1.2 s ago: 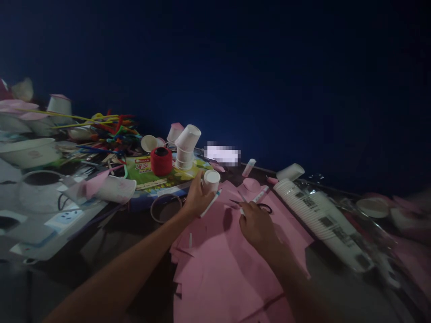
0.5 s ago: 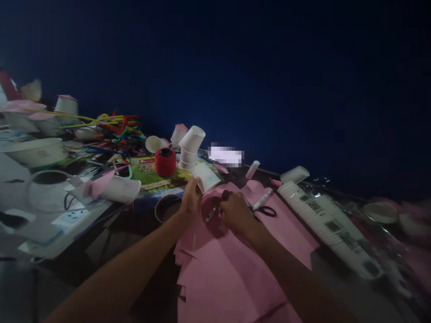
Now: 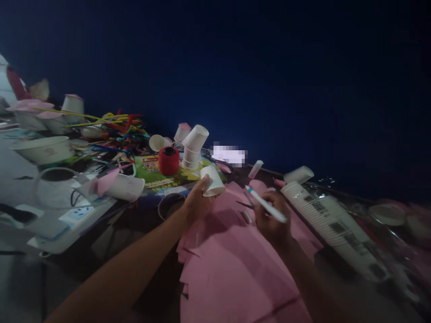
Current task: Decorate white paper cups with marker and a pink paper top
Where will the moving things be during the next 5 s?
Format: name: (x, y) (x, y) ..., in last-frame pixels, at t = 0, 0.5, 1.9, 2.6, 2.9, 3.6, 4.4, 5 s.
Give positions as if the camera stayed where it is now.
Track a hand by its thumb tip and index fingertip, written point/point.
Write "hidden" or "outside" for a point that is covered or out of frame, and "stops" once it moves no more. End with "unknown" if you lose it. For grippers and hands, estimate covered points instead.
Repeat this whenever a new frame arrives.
white paper cup: (212, 180) (220, 186) (223, 190) stops
white marker with teal band: (265, 205) (257, 205) (258, 214) stops
left hand: (208, 174)/(211, 172) (219, 183)/(222, 181) (224, 188)/(226, 182) stops
right hand: (255, 200)/(255, 197) (256, 199)/(247, 194) (247, 204)/(241, 205) (247, 204)/(242, 205) (246, 205)/(241, 206) (250, 203)/(245, 205) (248, 203)/(244, 204) (245, 205)/(242, 207)

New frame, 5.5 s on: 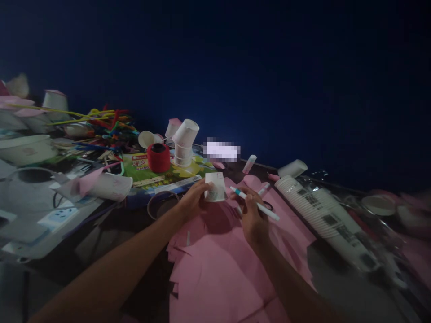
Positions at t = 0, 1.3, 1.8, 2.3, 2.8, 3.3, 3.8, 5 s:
white marker with teal band: (255, 203) (250, 211) (253, 211) (251, 211) (253, 209) stops
right hand: (248, 195)/(240, 190) (235, 203)/(231, 200) (236, 202)/(233, 201) (235, 203)/(232, 203) (237, 200)/(234, 200) (236, 202)/(232, 201) (237, 200)/(233, 200) (237, 199)/(234, 198)

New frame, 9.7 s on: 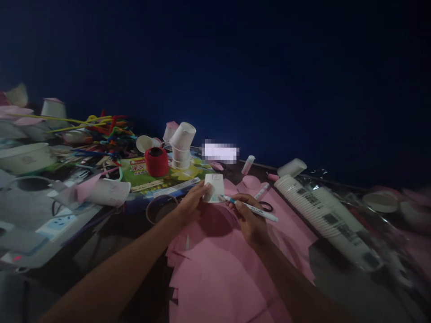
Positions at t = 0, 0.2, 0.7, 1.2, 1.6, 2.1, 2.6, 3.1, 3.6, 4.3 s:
left hand: (213, 184)/(217, 179) (213, 185)/(218, 180) (214, 185)/(219, 181) (216, 186)/(220, 182) (215, 186)/(219, 182) (215, 186)/(218, 181) (212, 183)/(216, 182) (208, 182)/(212, 183) (204, 178)/(215, 183) (204, 179)/(215, 183)

